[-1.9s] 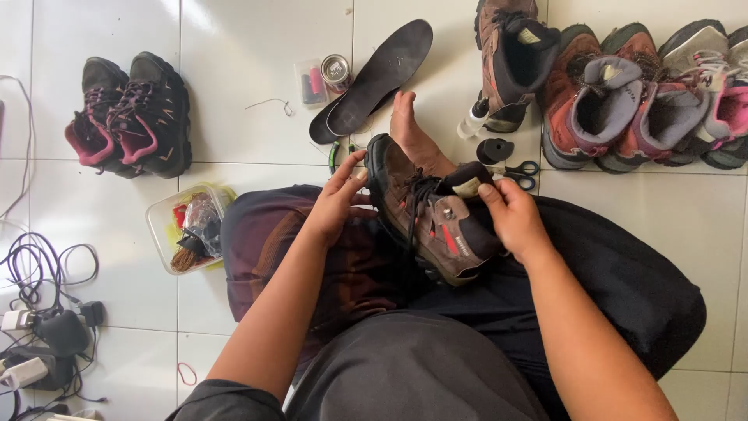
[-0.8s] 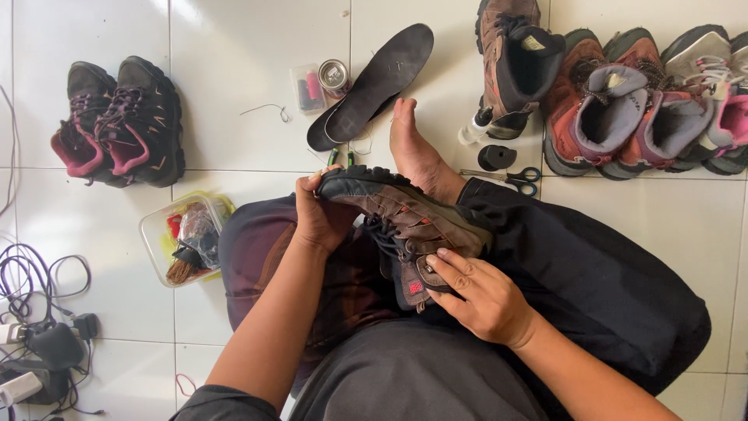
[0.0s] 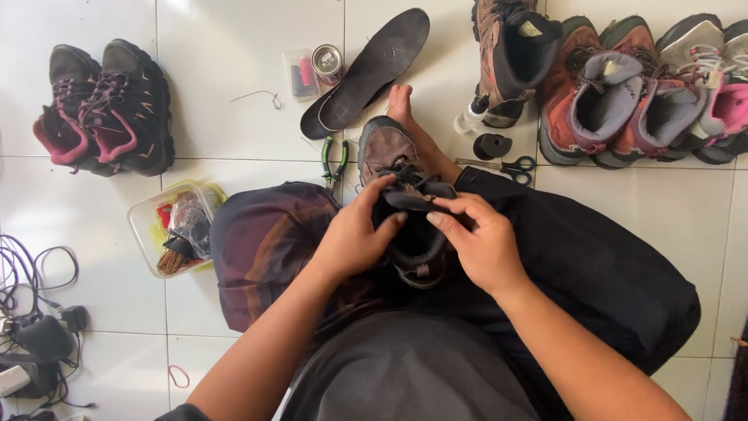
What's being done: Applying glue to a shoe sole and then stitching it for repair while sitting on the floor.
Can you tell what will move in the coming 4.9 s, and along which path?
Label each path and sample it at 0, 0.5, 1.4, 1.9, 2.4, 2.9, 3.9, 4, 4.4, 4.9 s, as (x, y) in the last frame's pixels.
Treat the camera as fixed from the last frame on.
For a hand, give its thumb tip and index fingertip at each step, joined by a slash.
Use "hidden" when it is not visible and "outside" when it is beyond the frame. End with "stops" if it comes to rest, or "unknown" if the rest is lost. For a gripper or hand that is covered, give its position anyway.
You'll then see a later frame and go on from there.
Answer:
brown hiking boot with red stripe: (404, 199) (395, 185) (404, 201) (418, 215) (420, 204) (403, 180) (397, 153) (411, 156) (406, 173) (407, 175)
clear glue bottle with black nozzle: (471, 116) (471, 116) (471, 116) (471, 116) (471, 116) (469, 117) (520, 182) (522, 177) (570, 153) (562, 134)
left hand: (404, 222)/(396, 176) (385, 190)/(386, 152) (410, 246)/(406, 249) (410, 246)/(425, 240) (402, 231)/(415, 234) (400, 200)/(417, 191) (423, 163)/(392, 86) (433, 188)/(416, 108) (465, 214)/(457, 146) (460, 208)/(452, 153)
right hand: (428, 216)/(443, 211) (431, 188)/(439, 186) (468, 218)/(464, 202) (457, 250)/(470, 190) (480, 187)/(469, 161) (467, 123)/(477, 105) (523, 193)/(527, 168) (523, 194)/(532, 164) (584, 161)/(596, 132) (553, 138)/(567, 114)

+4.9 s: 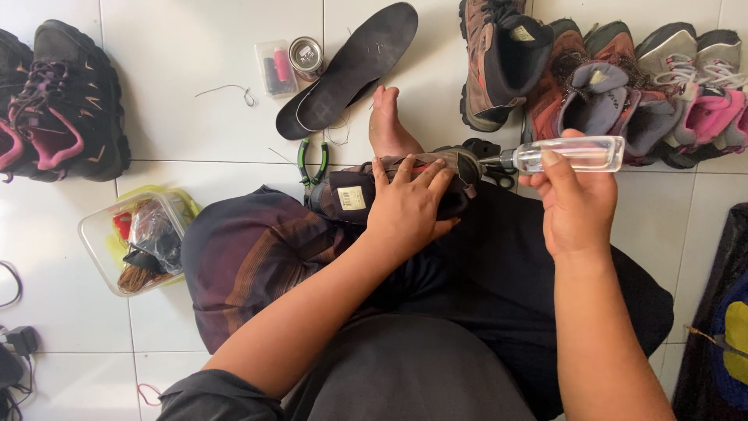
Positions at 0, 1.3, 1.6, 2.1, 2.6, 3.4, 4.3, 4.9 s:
clear glue bottle with black nozzle: (561, 156) (509, 207) (500, 205) (501, 213) (500, 208) (495, 210) (508, 211) (491, 204)
left hand: (452, 222)/(445, 166) (448, 223)/(452, 184) (446, 226)/(453, 185) (446, 229)/(456, 186) (445, 227)/(454, 186) (447, 227)/(454, 183) (443, 226)/(450, 183) (447, 227)/(449, 178)
right hand: (553, 160)/(564, 134) (481, 203)/(510, 183) (473, 202)/(499, 180) (475, 212)/(499, 189) (475, 206)/(500, 184) (473, 209)/(497, 188) (481, 203)/(509, 188) (477, 203)/(497, 181)

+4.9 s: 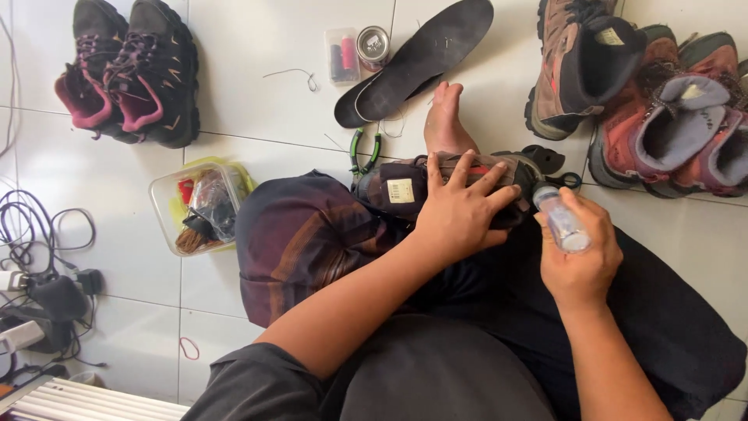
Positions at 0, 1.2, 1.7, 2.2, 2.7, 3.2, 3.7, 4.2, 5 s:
clear glue bottle with black nozzle: (560, 219) (570, 226) (552, 217) (577, 231) (565, 224) (546, 233) (561, 216) (581, 230) (565, 223)
right hand: (541, 215)/(570, 195) (543, 223)/(583, 199) (533, 219)/(563, 187) (553, 228)/(583, 206) (546, 224)/(573, 198) (534, 230)/(558, 206) (541, 213)/(572, 188) (558, 224)/(583, 206) (543, 220)/(576, 197)

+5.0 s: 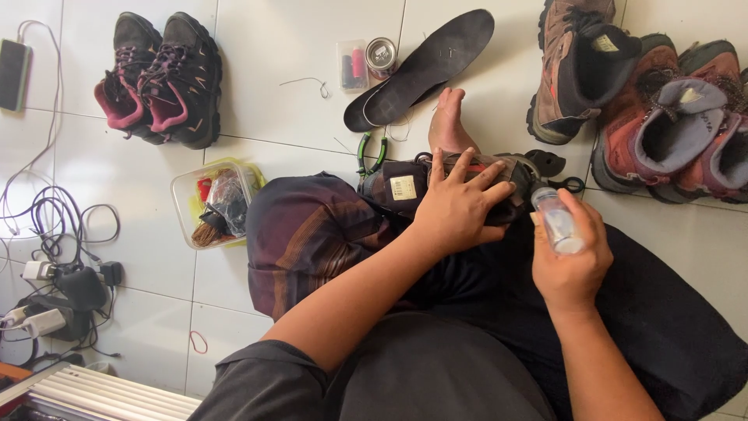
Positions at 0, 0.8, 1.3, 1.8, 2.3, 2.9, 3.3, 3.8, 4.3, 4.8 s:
clear glue bottle with black nozzle: (557, 220) (570, 226) (557, 210) (574, 210) (570, 226) (548, 216) (538, 226) (576, 226) (573, 216) (562, 210)
right hand: (538, 218)/(567, 193) (548, 221)/(579, 203) (531, 202)/(563, 183) (551, 204)/(574, 187) (549, 222)/(571, 205) (528, 208)/(556, 188) (521, 220)/(546, 199) (554, 221)/(575, 203) (549, 212)/(572, 194) (532, 199)/(562, 183)

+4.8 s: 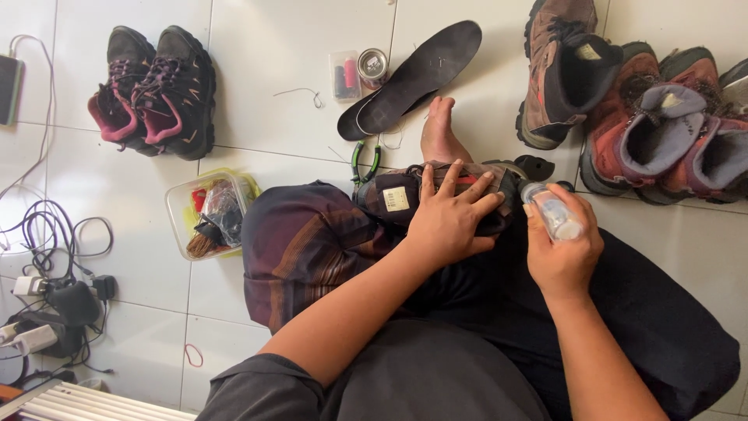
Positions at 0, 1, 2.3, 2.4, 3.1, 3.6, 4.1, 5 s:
brown hiking boot with red stripe: (442, 195) (443, 198) (449, 205) (446, 205) (436, 209) (433, 212) (428, 209) (425, 214)
clear glue bottle with black nozzle: (553, 212) (603, 219) (533, 63) (509, 81) (481, 85) stops
left hand: (489, 240)/(498, 196) (488, 247)/(497, 197) (481, 263)/(493, 211) (481, 260)/(487, 216) (469, 236)/(470, 218) (459, 245)/(445, 248) (478, 223)/(479, 222) (474, 222)/(479, 219)
right hand: (524, 202)/(552, 186) (618, 218)/(612, 213) (536, 82)/(529, 54) (499, 98)/(515, 72) (489, 129)/(502, 128) (516, 213)/(510, 207) (505, 213)/(503, 206) (501, 212)/(495, 211)

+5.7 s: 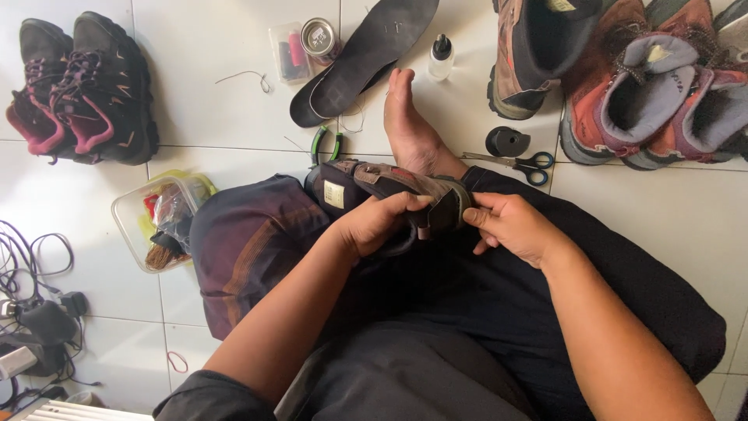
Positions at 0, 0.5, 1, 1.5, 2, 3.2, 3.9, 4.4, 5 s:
brown hiking boot with red stripe: (393, 196) (386, 205) (399, 216) (406, 221) stops
scissors with black and blue handles: (518, 164) (518, 164) (518, 164) (518, 164) (511, 164) (512, 159) (499, 170) (499, 170) hidden
short scrap of thread: (293, 143) (293, 143) (293, 143) hidden hidden (246, 119) hidden hidden (210, 120)
left hand: (424, 200)/(430, 205) (433, 237)/(430, 248) (428, 289)/(432, 276) (295, 125)/(293, 124) (317, 167)/(308, 160) (225, 119)/(226, 120) (363, 190)/(366, 181) (269, 124)/(267, 119) (274, 114)/(256, 90)
right hand: (463, 212)/(459, 199) (475, 205)/(469, 187) (517, 159)/(524, 129) (508, 160)/(519, 133) (523, 176)/(538, 158) (522, 167)/(537, 169) (406, 223)/(401, 220) (498, 165)/(512, 128) (510, 144)/(514, 135)

